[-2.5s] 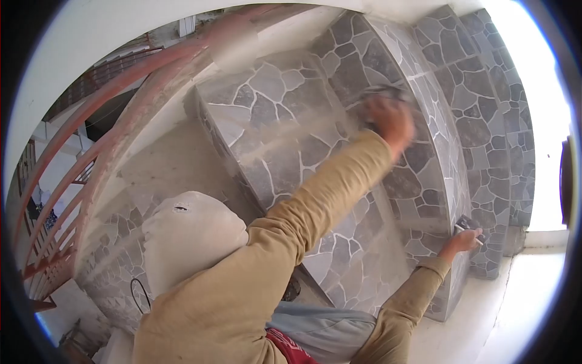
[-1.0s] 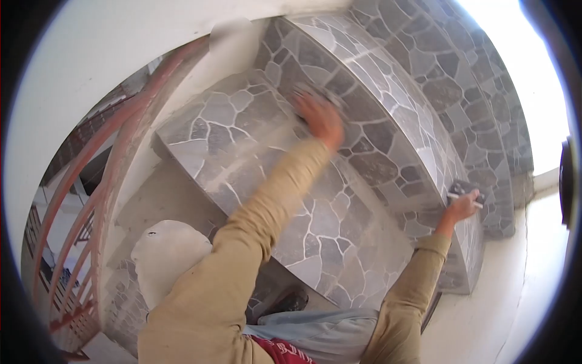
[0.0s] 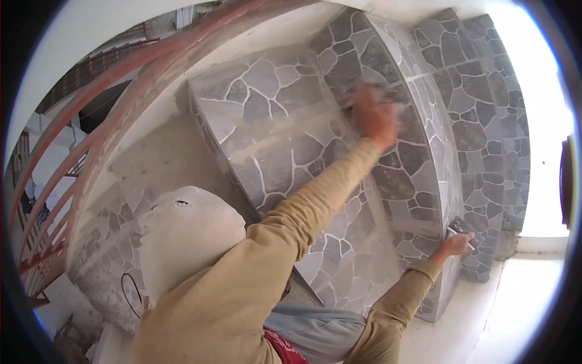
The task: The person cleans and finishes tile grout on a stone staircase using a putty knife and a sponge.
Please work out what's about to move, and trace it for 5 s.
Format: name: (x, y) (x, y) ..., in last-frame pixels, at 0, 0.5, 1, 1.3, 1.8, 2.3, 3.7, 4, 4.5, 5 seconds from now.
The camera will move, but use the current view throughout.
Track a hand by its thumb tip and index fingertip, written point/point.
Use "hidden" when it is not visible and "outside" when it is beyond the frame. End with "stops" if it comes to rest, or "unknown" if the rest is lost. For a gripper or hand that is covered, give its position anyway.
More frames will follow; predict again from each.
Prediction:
black and white patterned rag: (375, 98) (349, 83) (336, 51) (357, 101) (322, 45) (396, 227) (406, 84) stops
wide putty knife: (461, 230) (460, 231) (458, 231) (463, 231) (463, 232) (463, 233) (354, 147) (358, 147) (347, 139) (347, 137)
left hand: (391, 106)/(372, 87) (359, 83)/(335, 76) (342, 51)/(330, 48) (362, 102)/(345, 89) (335, 55)/(324, 41) (392, 225)/(396, 208) (409, 98)/(418, 75) (405, 104)/(417, 79) stops
right hand: (474, 233)/(465, 236) (474, 232)/(465, 235) (470, 231)/(465, 238) (474, 232)/(467, 232) (473, 234)/(465, 234) (473, 234)/(465, 233) (358, 157)/(359, 151) (361, 156)/(363, 151) (352, 150)/(354, 147) (350, 148)/(352, 144)

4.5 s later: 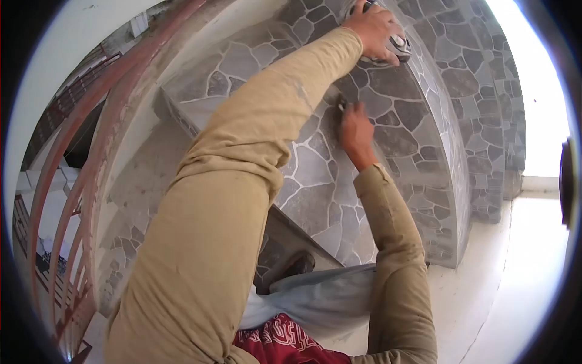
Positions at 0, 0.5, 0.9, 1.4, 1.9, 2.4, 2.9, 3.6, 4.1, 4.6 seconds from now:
wide putty knife: (340, 106) (340, 104) (341, 102) (336, 100) (332, 97) (335, 89) (385, 129) (380, 139) (365, 136) (364, 132)
right hand: (347, 116)/(349, 113) (345, 115)/(346, 110) (345, 112)/(347, 106) (343, 109)/(343, 104) (339, 107)/(339, 102) (338, 97)/(337, 94) (382, 142)/(383, 134) (384, 152)/(383, 143) (377, 151)/(376, 138) (367, 147)/(368, 138)

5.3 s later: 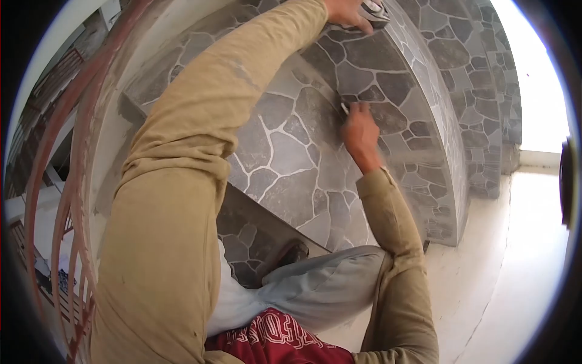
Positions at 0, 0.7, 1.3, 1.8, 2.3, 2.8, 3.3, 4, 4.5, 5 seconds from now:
black and white patterned rag: (372, 13) (371, 13) (372, 13) (372, 12) (367, 6) (367, 8) (367, 9) (362, 3) outside outside
wide putty knife: (346, 106) (326, 94) (325, 89) (319, 81) (310, 75) (387, 124) (387, 118) (400, 135) (409, 129) (408, 127)
left hand: (368, 31)/(374, 0) (368, 32)/outside (372, 32)/outside (372, 31)/outside (363, 29)/(376, 2) (368, 33)/(379, 5) (366, 31)/(377, 4) (387, 10)/outside (375, 7)/outside (382, 5)/outside
right hand: (349, 116)/(350, 108) (333, 104)/(335, 98) (336, 102)/(338, 95) (333, 93)/(334, 86) (318, 84)/(318, 86) (388, 138)/(385, 132) (389, 131)/(387, 125) (407, 136)/(406, 136) (419, 132)/(407, 128) (416, 129)/(412, 123)

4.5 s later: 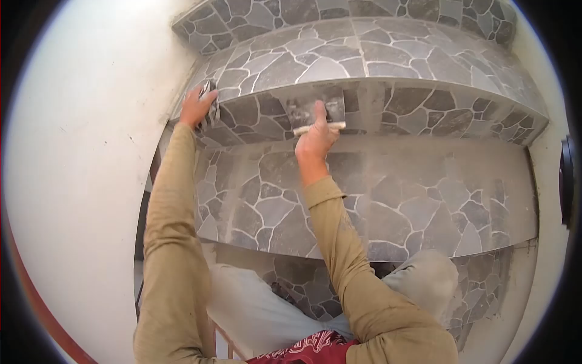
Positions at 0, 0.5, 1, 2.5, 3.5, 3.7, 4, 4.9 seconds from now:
black and white patterned rag: (208, 102) (215, 84) (217, 80) (215, 79) (235, 86) (291, 85) (334, 73) (231, 94)
wide putty knife: (316, 111) (315, 110) (305, 119) (320, 102) (266, 132) (389, 142) (418, 149) (469, 212)
left hand: (215, 92)/(201, 85) (218, 81)/(211, 75) (224, 80)/(219, 73) (220, 80)/(215, 75) (234, 100)/(240, 78) (293, 107)/(311, 73) (337, 100)/(359, 72) (235, 113)/(247, 80)
right hand: (320, 103)/(322, 108) (315, 105)/(320, 100) (309, 108)/(321, 111) (312, 112)/(334, 94) (268, 138)/(272, 117) (382, 148)/(398, 144) (424, 135)/(431, 136) (474, 209)/(468, 213)

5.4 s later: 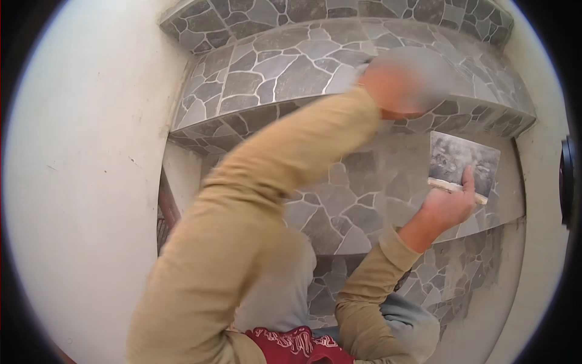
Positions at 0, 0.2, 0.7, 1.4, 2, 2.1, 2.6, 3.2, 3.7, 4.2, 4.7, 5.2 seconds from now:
black and white patterned rag: (245, 103) (244, 102) (386, 62) (366, 80) (349, 94) (416, 94) (337, 93) (259, 113) stops
wide putty knife: (463, 167) (455, 177) (458, 168) (468, 168) (463, 183) (467, 180) (441, 164) (342, 118) (353, 120) (413, 124) (360, 121) (369, 124)
left hand: (417, 111)/(420, 78) (243, 107)/(259, 83) (412, 99)/(423, 78) (433, 97)/(436, 76) (349, 104)/(361, 78) (421, 100)/(427, 79) (333, 106)/(344, 77) (260, 120)/(269, 86) stops
right hand: (459, 172)/(461, 171) (452, 180)/(460, 175) (454, 172)/(458, 164) (462, 177)/(474, 165) (473, 182)/(470, 180) (479, 182)/(475, 180) (448, 164)/(444, 164) (344, 123)/(363, 111) (346, 124)/(362, 118) (406, 128)/(418, 118) (351, 126)/(374, 113) (349, 124)/(374, 117)

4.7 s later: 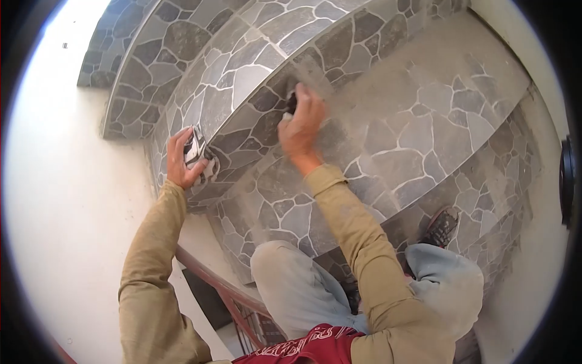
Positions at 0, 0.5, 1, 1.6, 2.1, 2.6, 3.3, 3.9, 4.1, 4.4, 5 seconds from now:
wide putty knife: (292, 103) (306, 97) (294, 94) (281, 101) (275, 103) (303, 104) (297, 109) (282, 117) (286, 112) (282, 112) (290, 101)
right hand: (288, 113)/(300, 85) (287, 110)/(305, 87) (287, 106)/(303, 79) (284, 106)/(298, 80) (265, 117)/(282, 88) (298, 119)/(310, 92) (287, 119)/(309, 99) (286, 122)/(303, 101) (283, 120)/(300, 101) (284, 119)/(301, 100) (284, 115)/(297, 93)

